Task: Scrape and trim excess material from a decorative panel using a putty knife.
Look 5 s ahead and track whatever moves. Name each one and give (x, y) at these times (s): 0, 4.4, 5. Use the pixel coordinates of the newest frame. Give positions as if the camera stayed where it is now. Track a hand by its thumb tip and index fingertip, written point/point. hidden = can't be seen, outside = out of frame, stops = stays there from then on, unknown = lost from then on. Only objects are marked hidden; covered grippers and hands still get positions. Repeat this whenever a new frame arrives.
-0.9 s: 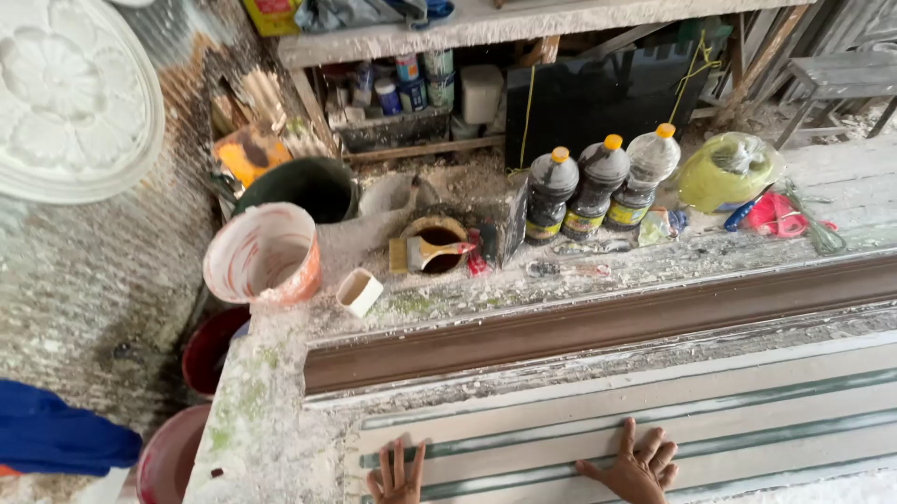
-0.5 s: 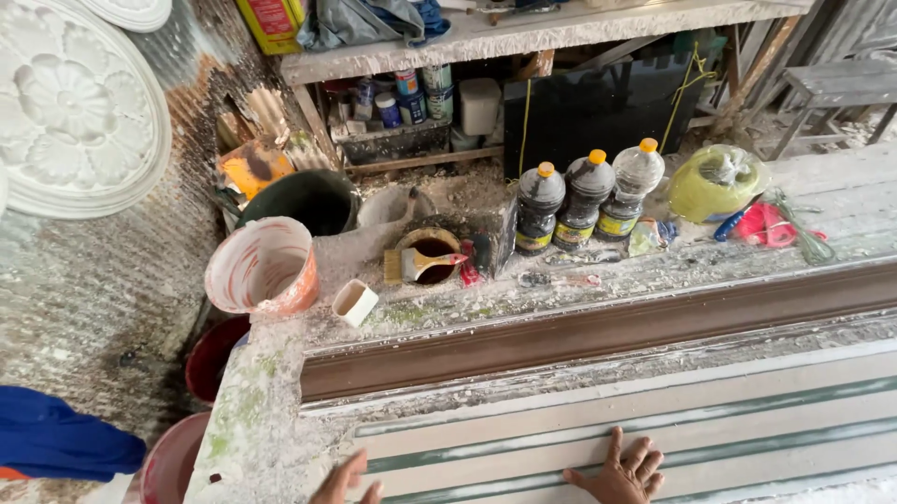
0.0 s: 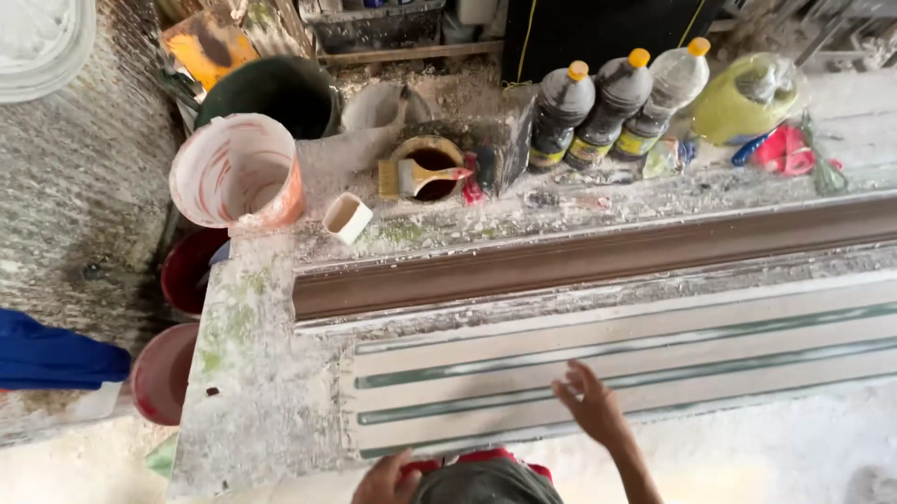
long white decorative panel with green stripes: (645, 364) (747, 365) (758, 368)
right hand: (553, 390)/(567, 366) (686, 407)/(681, 433) (712, 413)/(699, 436)

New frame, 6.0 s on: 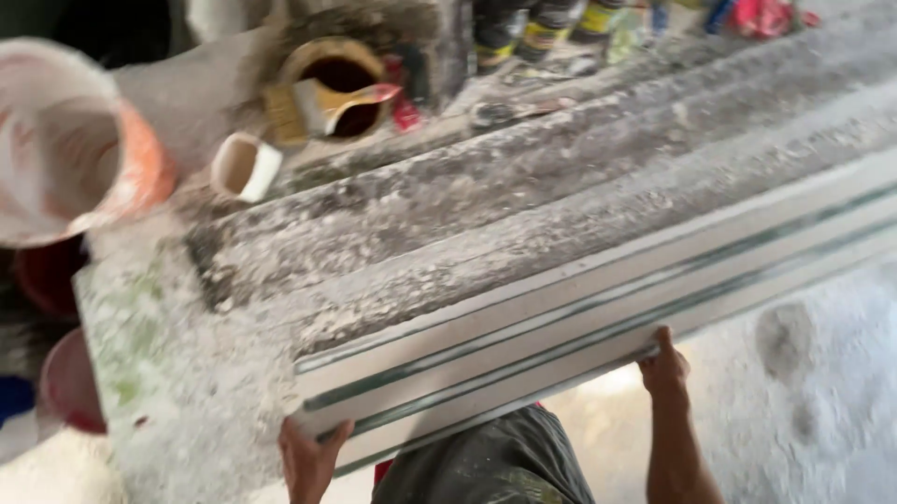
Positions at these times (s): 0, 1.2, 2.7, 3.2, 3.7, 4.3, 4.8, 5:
long white decorative panel with green stripes: (631, 305) (620, 320) (662, 318) (519, 371) stops
putty knife with rounded dark blade and wooden handle: (521, 109) (521, 109) (521, 109) (521, 109) (481, 147) (396, 315) (330, 467) outside
plaster-stained putty knife with flat metal blade: (538, 120) (538, 120) (538, 120) (538, 120) (538, 120) (538, 120) (547, 112) (506, 112)
left hand: (351, 422)/(307, 421) (289, 435)/(288, 444) unknown
right hand: (671, 331)/(658, 341) (644, 367)/(649, 355) (676, 357)/(669, 376) (595, 222)/(599, 219) (493, 157)/(493, 146) (422, 334)/(418, 325) (510, 115)/(512, 108) (512, 97)/(511, 97)

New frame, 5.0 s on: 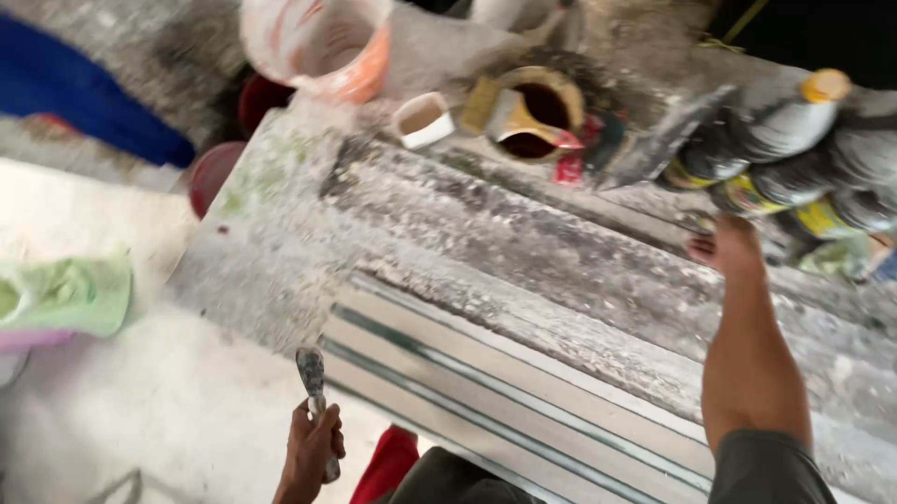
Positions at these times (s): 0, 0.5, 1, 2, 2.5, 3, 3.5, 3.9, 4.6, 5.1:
putty knife with rounded dark blade and wooden handle: (317, 399) (243, 395) (226, 349) (225, 352) (240, 344) (241, 340) (231, 352) (214, 338) (223, 339) (235, 293)
plaster-stained putty knife with flat metal blade: (708, 227) (615, 291) (233, 355) (194, 364) (210, 355) (187, 358) (201, 349) (207, 344) (209, 344) (212, 264)
left hand: (332, 411)/(326, 406) (246, 403)/(265, 393) (241, 353)/(258, 359) (243, 352)/(258, 355) (255, 349)/(271, 349) (254, 346)/(269, 350) (244, 354)/(263, 355) (231, 356)/(243, 349) (238, 356)/(249, 354) (233, 325)/(241, 319)
right hand: (720, 220)/(719, 220) (626, 286)/(666, 282) (293, 376)/(303, 364) (268, 374)/(285, 370) (277, 372)/(294, 362) (263, 375)/(280, 369) (275, 358)/(293, 352) (276, 364)/(289, 356) (271, 362)/(286, 355) (253, 298)/(271, 310)

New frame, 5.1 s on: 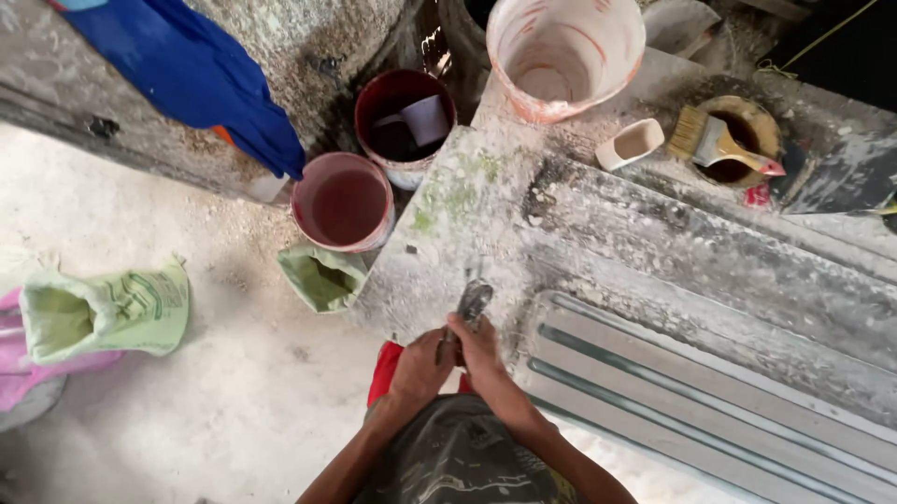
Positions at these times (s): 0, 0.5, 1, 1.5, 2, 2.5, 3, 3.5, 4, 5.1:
putty knife with rounded dark blade and wooden handle: (464, 316) (473, 306) (441, 292) (443, 293) (445, 303) (447, 300) (458, 276) (436, 301) (433, 297) (433, 311)
plaster-stained putty knife with flat metal blade: (472, 291) (512, 275) (486, 265) (487, 266) (488, 277) (490, 275) (483, 253) (467, 296) (461, 297) (494, 316)
small dark water tap handle: hidden (350, 90) (366, 75) (363, 81) (364, 81) (364, 67) (328, 68) stops
left hand: (454, 348)/(449, 341) (351, 118)/(352, 107) (357, 82)/(362, 81) (343, 79)/(372, 86) (345, 73)/(366, 81) (355, 73)/(376, 56) (425, 299)/(436, 297) (422, 321)/(419, 328) (425, 325)/(422, 331) (422, 327)/(415, 344)
right hand: (453, 317)/(458, 326) (478, 292)/(474, 303) (440, 282)/(438, 295) (438, 283)/(442, 299) (440, 293)/(444, 308) (442, 288)/(446, 304) (461, 272)/(453, 287) (472, 325)/(478, 314) (461, 324)/(464, 312) (480, 341)/(489, 326)

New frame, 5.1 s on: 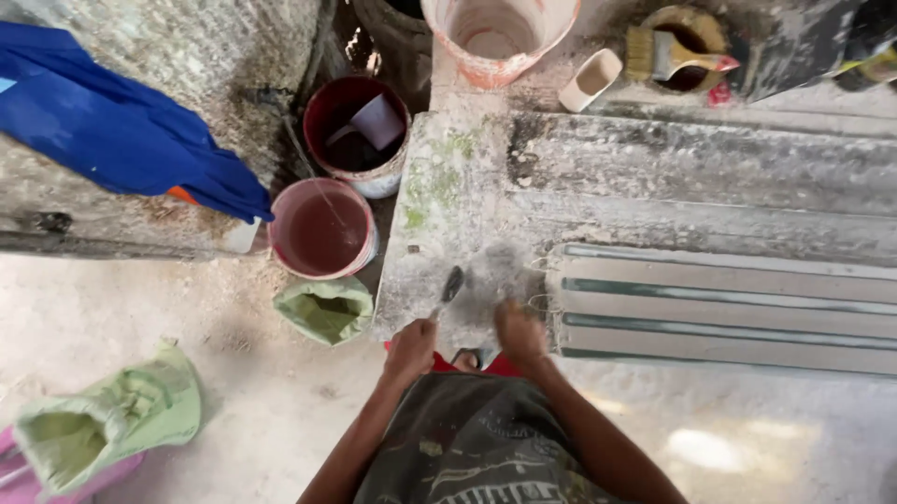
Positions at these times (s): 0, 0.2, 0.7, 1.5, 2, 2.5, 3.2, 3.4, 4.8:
putty knife with rounded dark blade and wooden handle: (443, 300) (449, 302) (452, 300) (453, 302) (450, 302) (456, 288) (459, 290) (438, 298) (428, 297)
plaster-stained putty knife with flat metal blade: (502, 290) (480, 304) (471, 284) (476, 307) (476, 294) (452, 292) (437, 319) (432, 318) (457, 340)
left hand: (436, 318)/(433, 337) (439, 334)/(432, 326) (439, 331)/(434, 328) (445, 334)/(438, 330) (439, 332)/(433, 325) (460, 316)/(458, 313) (444, 316)/(470, 337) (436, 319)/(466, 337) (460, 334)/(479, 358)
right hand: (494, 317)/(500, 301) (487, 322)/(497, 311) (482, 321)/(489, 310) (486, 334)/(497, 332) (473, 320)/(486, 322) (455, 348)/(459, 337) (452, 293)/(453, 269) (438, 304)/(437, 281) (428, 315)/(424, 292)

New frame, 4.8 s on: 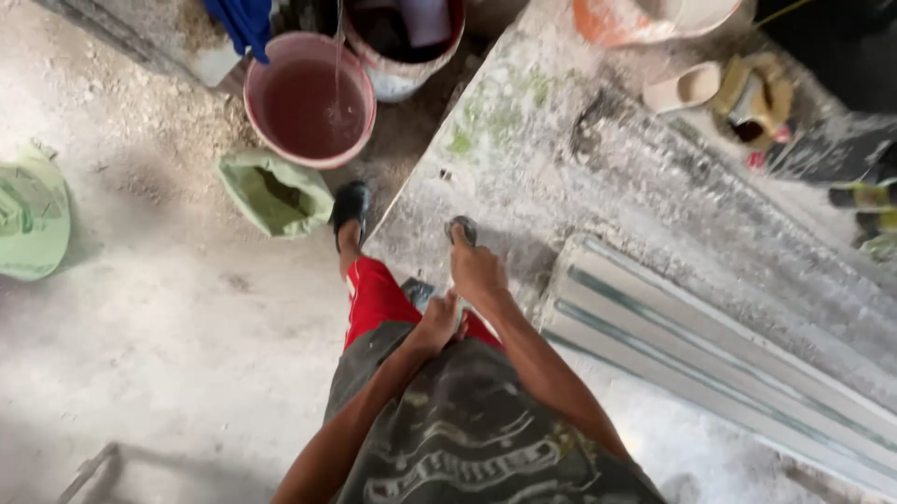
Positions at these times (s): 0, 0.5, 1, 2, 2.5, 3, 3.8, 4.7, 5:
putty knife with rounded dark blade and wooden handle: (464, 241) (474, 284) (484, 256) (489, 279) (494, 237) (484, 276) (477, 232) (486, 251) (482, 257)
plaster-stained putty knife with flat metal blade: (454, 290) (464, 261) (460, 279) (468, 267) (461, 274) (468, 257) (459, 268) (467, 264) (462, 261)
left hand: (460, 286)/(471, 314) (470, 321)/(453, 292) (454, 292)/(460, 311) (473, 301)/(468, 315) (470, 291)/(468, 327) (474, 312)/(461, 312) (472, 286)/(473, 322) (473, 289)/(469, 325) (471, 283)/(465, 323)
right hand: (460, 260)/(459, 234) (462, 289)/(467, 263) (466, 263)/(474, 239) (472, 284)/(475, 257) (484, 252)/(488, 226) (466, 278)/(467, 252) (470, 247)/(472, 223) (474, 264)/(476, 242) (471, 266)/(473, 243)

